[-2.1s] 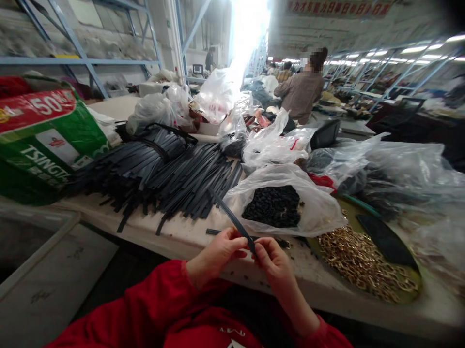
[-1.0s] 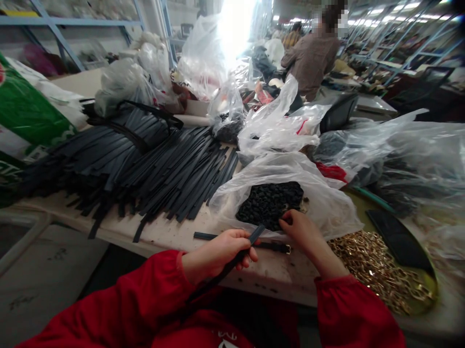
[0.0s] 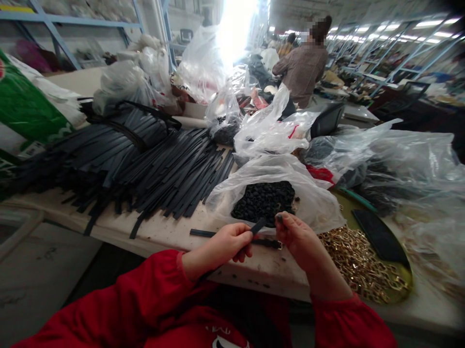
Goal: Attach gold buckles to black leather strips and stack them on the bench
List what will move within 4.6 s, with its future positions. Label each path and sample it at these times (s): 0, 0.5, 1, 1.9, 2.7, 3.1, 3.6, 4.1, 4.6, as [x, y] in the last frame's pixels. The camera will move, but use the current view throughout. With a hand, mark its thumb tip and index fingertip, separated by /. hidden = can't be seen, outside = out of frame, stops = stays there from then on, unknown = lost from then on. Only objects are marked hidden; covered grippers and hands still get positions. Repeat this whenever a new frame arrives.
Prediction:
black leather strip: [229, 250] [225, 269] [244, 271] [248, 259] [226, 266] [229, 268] [228, 288] [231, 280] [231, 277]
gold buckle: hidden hidden hidden [284, 263] [259, 271] [262, 271] [261, 277] [263, 274] [263, 270]
small black keeper loop: [279, 218] [265, 254] hidden hidden hidden hidden hidden hidden hidden
left hand: [253, 236]/[256, 242] [251, 259]/[249, 270] [260, 261]/[259, 249] [272, 256]/[269, 261] [255, 265]/[250, 269] [260, 268]/[257, 272] [263, 280]/[258, 284] [263, 279]/[265, 279] [262, 272]/[261, 276]
right hand: [279, 214]/[275, 220] [270, 248]/[260, 250] [265, 258]/[257, 272] [286, 260]/[287, 260] [252, 279]/[253, 256] [262, 274]/[262, 265] [266, 290]/[256, 287] [268, 290]/[258, 289] [266, 272]/[267, 267]

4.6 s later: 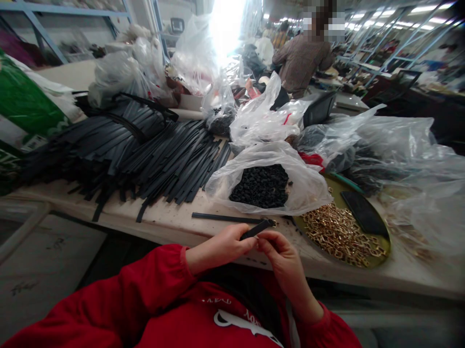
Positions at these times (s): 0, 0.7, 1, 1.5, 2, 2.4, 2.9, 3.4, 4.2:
black leather strip: [230, 246] [228, 245] [230, 246] [226, 247] [227, 244] [231, 227] [227, 227] [218, 232] [220, 245]
gold buckle: [257, 238] [268, 231] [252, 240] [249, 242] [248, 241] hidden hidden hidden hidden
small black keeper loop: hidden hidden hidden hidden hidden hidden hidden [257, 218] [253, 235]
left hand: [257, 239]/[256, 244] [249, 245]/[248, 252] [252, 244]/[249, 248] [250, 244]/[246, 247] [249, 244]/[243, 246] [247, 225]/[248, 230] [245, 221]/[244, 225] [245, 222]/[244, 227] [242, 239]/[243, 246]
right hand: [260, 239]/[261, 236] [264, 234]/[267, 235] [255, 239]/[255, 241] [251, 244]/[250, 241] [249, 243]/[252, 247] [272, 198]/[270, 198] [270, 197]/[269, 198] [259, 220]/[259, 224] [256, 235]/[259, 240]

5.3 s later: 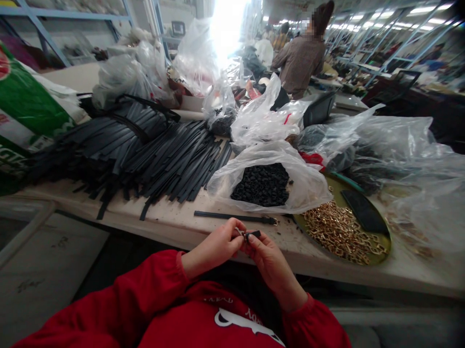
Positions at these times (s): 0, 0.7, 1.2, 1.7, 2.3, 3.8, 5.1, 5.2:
black leather strip: [221, 245] [224, 247] [226, 252] [227, 258] [226, 259] [238, 217] stops
gold buckle: [243, 235] [255, 246] [262, 247] [264, 255] [262, 252] hidden [276, 220] [276, 220]
small black keeper loop: [248, 236] [254, 247] [252, 250] [252, 256] [251, 253] hidden hidden hidden
left hand: [245, 239]/[245, 234] [253, 242]/[240, 244] [248, 257]/[257, 255] [251, 262]/[255, 261] [250, 256]/[240, 273] [195, 179]/[195, 180] [243, 213]/[249, 215] [243, 213]/[250, 215]
right hand: [252, 236]/[248, 236] [256, 245]/[256, 248] [256, 247]/[260, 245] [254, 250]/[255, 255] [254, 250]/[255, 254] [274, 218]/[276, 211] [266, 193]/[268, 194] [267, 195]/[269, 194]

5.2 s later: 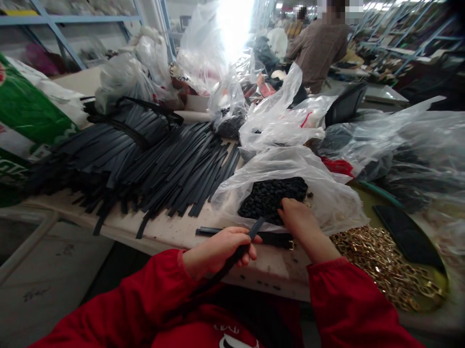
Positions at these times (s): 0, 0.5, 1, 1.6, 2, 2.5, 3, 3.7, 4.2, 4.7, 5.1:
black leather strip: [227, 265] [228, 275] [237, 267] [260, 260] [207, 298] [230, 300] [232, 293] [232, 291] [230, 292] [229, 297] [227, 303]
small black keeper loop: hidden [290, 205] [292, 242] [330, 288] [283, 289] [274, 266] [271, 262] [271, 265] [265, 270] [264, 272] [264, 284]
left hand: [253, 241]/[261, 242] [254, 251]/[263, 251] [263, 260]/[268, 268] [201, 246]/[198, 244] [243, 271]/[248, 262] [258, 288]/[272, 276] [260, 272]/[273, 273] [266, 276]/[268, 272] [263, 278]/[261, 281] [264, 280]/[258, 285] [264, 288]/[257, 293]
right hand: [281, 210]/[283, 209] [288, 208]/[292, 207] [292, 242]/[291, 237] [331, 287]/[328, 280] [288, 289]/[289, 281] [279, 273]/[276, 261] [275, 266]/[274, 257] [275, 266]/[276, 269] [267, 271]/[271, 274] [268, 276]/[266, 275] [269, 285]/[266, 275]

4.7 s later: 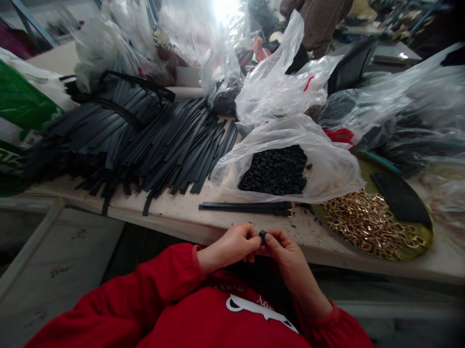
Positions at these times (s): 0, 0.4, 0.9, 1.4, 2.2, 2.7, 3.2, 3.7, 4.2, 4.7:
black leather strip: [232, 256] [230, 261] [234, 253] [250, 238] [248, 240] [233, 237] [233, 233] [234, 238] [232, 245] [230, 244]
gold buckle: hidden hidden hidden hidden hidden [274, 228] [270, 234] [264, 228] [262, 232] [262, 232]
small black keeper loop: [262, 235] [263, 244] [266, 247] hidden hidden hidden hidden hidden hidden hidden
left hand: [263, 240]/[257, 245] [262, 246]/[257, 251] [261, 249]/[257, 260] [271, 234]/[274, 224] [275, 235]/[267, 245] [270, 229]/[269, 229] [267, 231]/[265, 234] [264, 228]/[264, 228] [265, 234]/[261, 234] [260, 234]/[260, 236]
right hand: [266, 237]/[265, 237] [267, 244]/[265, 237] [274, 246]/[273, 241] [279, 236]/[278, 224] [329, 196]/[328, 193] [276, 229]/[270, 217] [271, 226]/[265, 217] [266, 227]/[262, 217] [264, 238]/[259, 226] [262, 242]/[258, 223]

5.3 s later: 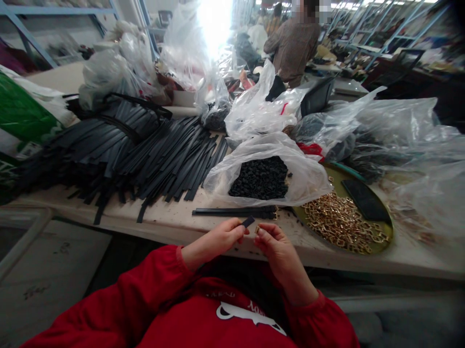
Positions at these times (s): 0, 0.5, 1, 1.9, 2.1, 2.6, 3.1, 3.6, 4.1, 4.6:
black leather strip: [222, 243] [225, 249] [226, 248] [235, 229] [239, 223] [230, 221] [222, 227] [226, 231] [224, 232] [225, 239]
gold buckle: [257, 230] [261, 231] [251, 242] hidden hidden hidden hidden hidden hidden hidden
small black keeper loop: hidden hidden hidden hidden hidden [274, 188] [255, 211] [258, 215] [254, 216] [250, 223]
left hand: [247, 231]/[248, 239] [251, 243]/[248, 252] [253, 241]/[247, 245] [254, 223]/[259, 222] [254, 218]/[258, 221] [251, 213]/[252, 217] [250, 216]/[251, 221] [249, 219]/[249, 225] [246, 223]/[245, 231] [251, 229]/[252, 235]
right hand: [259, 232]/[260, 228] [261, 233]/[262, 231] [258, 234]/[252, 240] [272, 208]/[270, 214] [280, 188]/[281, 191] [273, 189]/[272, 190] [259, 213]/[258, 210] [260, 212]/[259, 214] [260, 215]/[256, 216] [256, 223]/[255, 224]

